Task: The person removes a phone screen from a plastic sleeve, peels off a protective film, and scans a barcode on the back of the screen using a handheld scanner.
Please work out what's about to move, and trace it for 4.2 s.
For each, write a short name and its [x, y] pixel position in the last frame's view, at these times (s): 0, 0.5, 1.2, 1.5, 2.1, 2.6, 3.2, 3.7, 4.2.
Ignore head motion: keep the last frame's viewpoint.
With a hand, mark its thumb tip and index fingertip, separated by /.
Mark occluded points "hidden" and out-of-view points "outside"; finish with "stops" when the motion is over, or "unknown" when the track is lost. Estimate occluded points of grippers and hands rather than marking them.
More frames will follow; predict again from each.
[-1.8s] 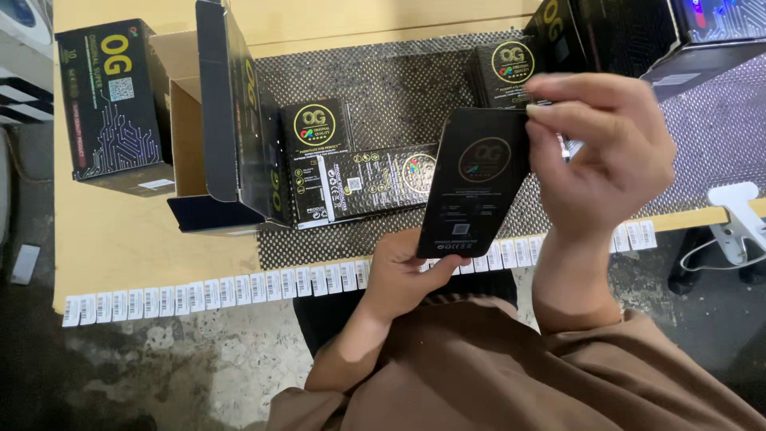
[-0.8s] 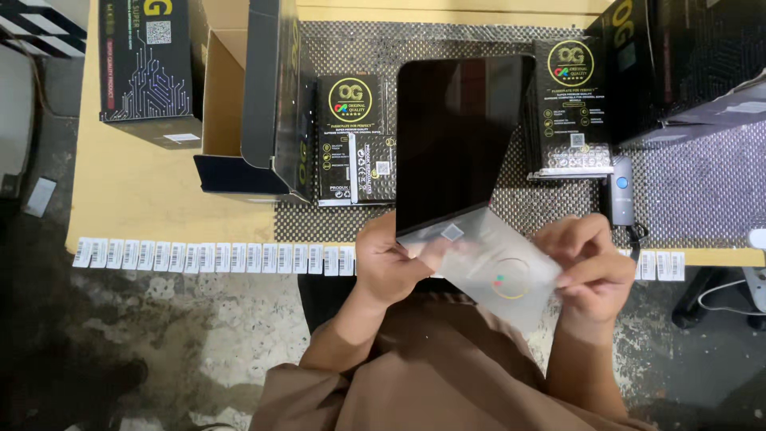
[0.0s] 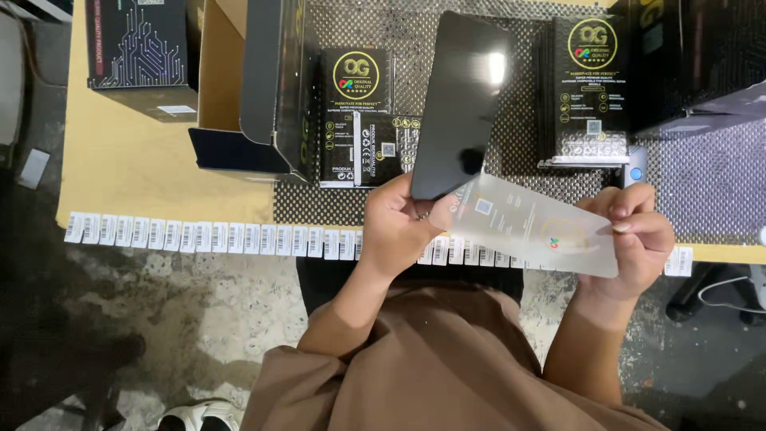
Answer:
phone screen with printed protective film: [461, 110] [449, 107] [444, 84] [445, 92] [492, 108] [503, 143] [478, 156] [466, 145] [490, 153]
left hand: [455, 205]/[452, 189] [455, 197]/[453, 181] [445, 191]/[439, 198] [443, 190]/[442, 188] [441, 215]/[451, 187] [466, 223]/[462, 216] [449, 217]/[441, 222] [444, 209]/[444, 206] [458, 222]/[445, 219]
right hand: [624, 232]/[617, 230] [621, 254]/[614, 247] [365, 293]/[364, 293] [337, 304]/[336, 305] [484, 290]/[495, 306] [641, 102]/[638, 114] [590, 130]/[594, 138] [618, 386]/[562, 371] [492, 237]/[485, 180]

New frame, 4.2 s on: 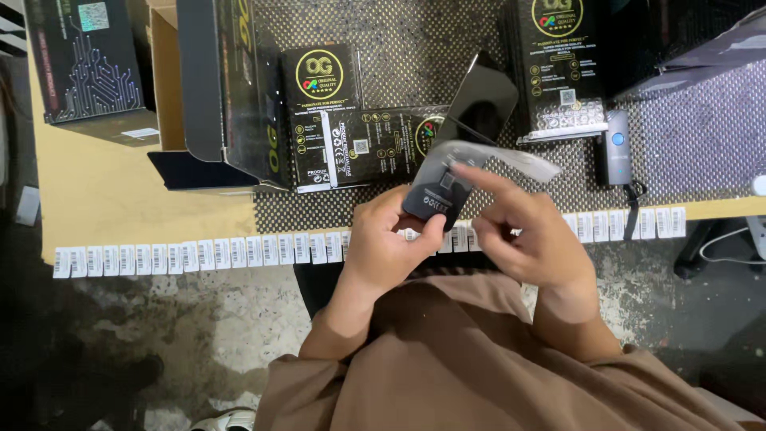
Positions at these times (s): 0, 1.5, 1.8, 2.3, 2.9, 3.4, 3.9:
phone screen with printed protective film: [462, 141] [516, 157] [511, 154] [506, 157] [473, 171] [434, 132] [382, 127]
left hand: [439, 214]/[427, 213] [463, 236]/[461, 223] [461, 236]/[458, 226] [468, 244]/[464, 215] [425, 200]/[440, 199] [459, 201]/[421, 136] [390, 183]/[414, 116]
right hand: [475, 226]/[460, 170] [540, 159]/[513, 157] [579, 138]/[522, 137] [555, 143]/[522, 129] [512, 153]/[484, 139] [454, 183]/[458, 105] [420, 246]/[441, 159]

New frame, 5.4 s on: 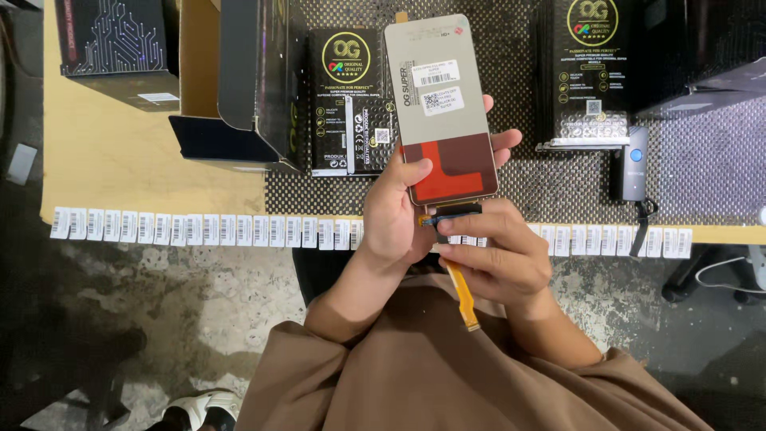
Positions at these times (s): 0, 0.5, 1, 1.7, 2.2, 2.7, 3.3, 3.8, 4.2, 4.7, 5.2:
phone screen with printed protective film: [440, 110] [422, 100] [455, 122] [440, 118] [484, 122] [520, 134] [535, 163] [496, 166] [465, 160] [449, 156] [456, 191]
left hand: [434, 159]/[483, 99] [423, 149]/[454, 89] [471, 233]/[475, 143] [466, 208]/[478, 127] [478, 185]/[452, 129] [476, 231]/[475, 191] [476, 237]/[480, 233] [504, 233]/[445, 154] [460, 226]/[478, 182] [446, 265]/[478, 161] [475, 294]/[504, 215]
right hand: [447, 257]/[443, 250] [464, 304]/[460, 303] [481, 215]/[488, 201] [523, 242]/[517, 211] [477, 189]/[527, 109] [528, 175]/[569, 94] [603, 145]/[620, 99] [539, 154]/[558, 111] [504, 199]/[512, 143] [487, 258]/[491, 209] [639, 182]/[654, 174]

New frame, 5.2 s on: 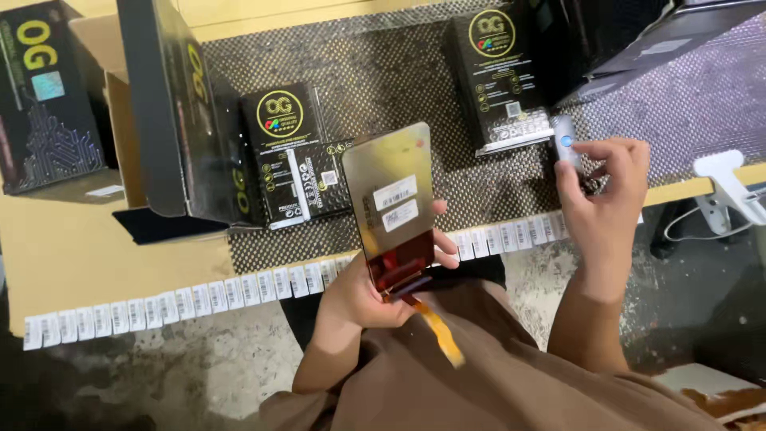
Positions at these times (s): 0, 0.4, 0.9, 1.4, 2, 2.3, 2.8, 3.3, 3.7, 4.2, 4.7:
phone screen with printed protective film: [393, 210] [397, 213] [402, 204] [404, 201] [399, 205] [390, 194] [435, 168] [534, 167] [536, 165] [569, 153] [549, 149]
black OG plastic sleeve: [327, 180] [327, 180] [327, 180] [327, 180] [327, 180] [327, 180] [327, 180] [327, 180] [327, 180] [404, 219] [458, 233]
handheld barcode scanner: [566, 148] [585, 158] [596, 211] [539, 277] [556, 227] [582, 149] [566, 152] hidden hidden hidden hidden
left hand: [433, 301]/[442, 221] [423, 312]/[443, 238] [430, 296]/[442, 219] [432, 299]/[445, 211] [427, 294]/[438, 217] [412, 263]/[430, 198] [425, 234]/[428, 173] [483, 250]/[503, 171] [411, 213]/[388, 135] [424, 247]/[412, 166] [481, 251]/[440, 170]
right hand: [566, 160]/[575, 151] [595, 171]/[587, 142] [581, 215]/[614, 193] [521, 286]/[552, 266] [543, 240]/[567, 219] [573, 152]/[586, 125] [558, 168]/[567, 149] [506, 215]/[501, 203] [526, 203]/[523, 182] [554, 195]/[555, 172] [526, 194]/[520, 177]

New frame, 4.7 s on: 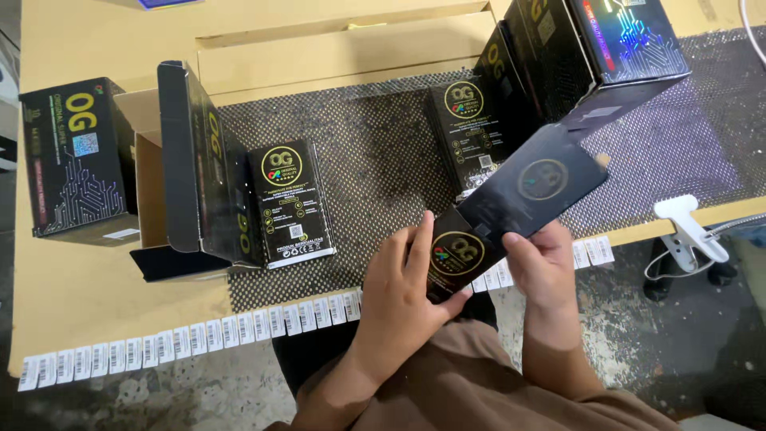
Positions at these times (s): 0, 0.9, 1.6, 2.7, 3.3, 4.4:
black OG plastic sleeve: [440, 263] [405, 247] [474, 139] stops
black OG plastic sleeve: [291, 201] [291, 201] [291, 201] [359, 254] [379, 269] [400, 256]
left hand: [471, 288]/[430, 214] [453, 276]/[373, 202] [375, 260]/[330, 214] [379, 269]/[343, 214] [379, 293]/[399, 237] [386, 282]/[394, 219]
right hand: [509, 236]/[503, 220] [446, 326]/[432, 223] [521, 162]/[504, 150] [480, 245]/[469, 242] [456, 259]/[440, 249] [459, 252]/[445, 258]

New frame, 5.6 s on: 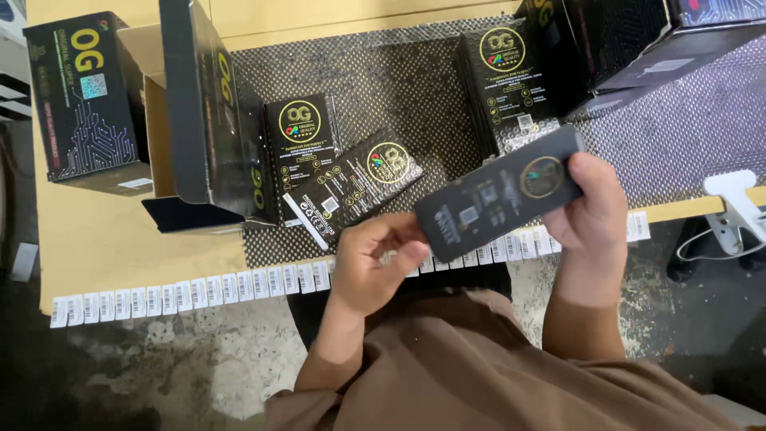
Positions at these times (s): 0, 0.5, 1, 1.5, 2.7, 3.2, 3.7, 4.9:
phone screen with printed protective film: [503, 194] [441, 204] [428, 207] [395, 174] [393, 135] [376, 135] [375, 128] [450, 167]
left hand: [423, 247]/[425, 225] [433, 275]/[422, 257] [435, 274]/[429, 253] [403, 253]/[399, 240] [404, 217]/[398, 191] [406, 213]/[399, 203] [412, 214]/[398, 217] [419, 240]/[431, 223]
right hand: [575, 157]/[540, 163] [498, 142]/[487, 129] [442, 135]/[454, 138] [470, 279]/[470, 274] [571, 231]/[570, 227] [471, 339]/[459, 342] [331, 342]/[328, 345] [550, 162]/[557, 152]

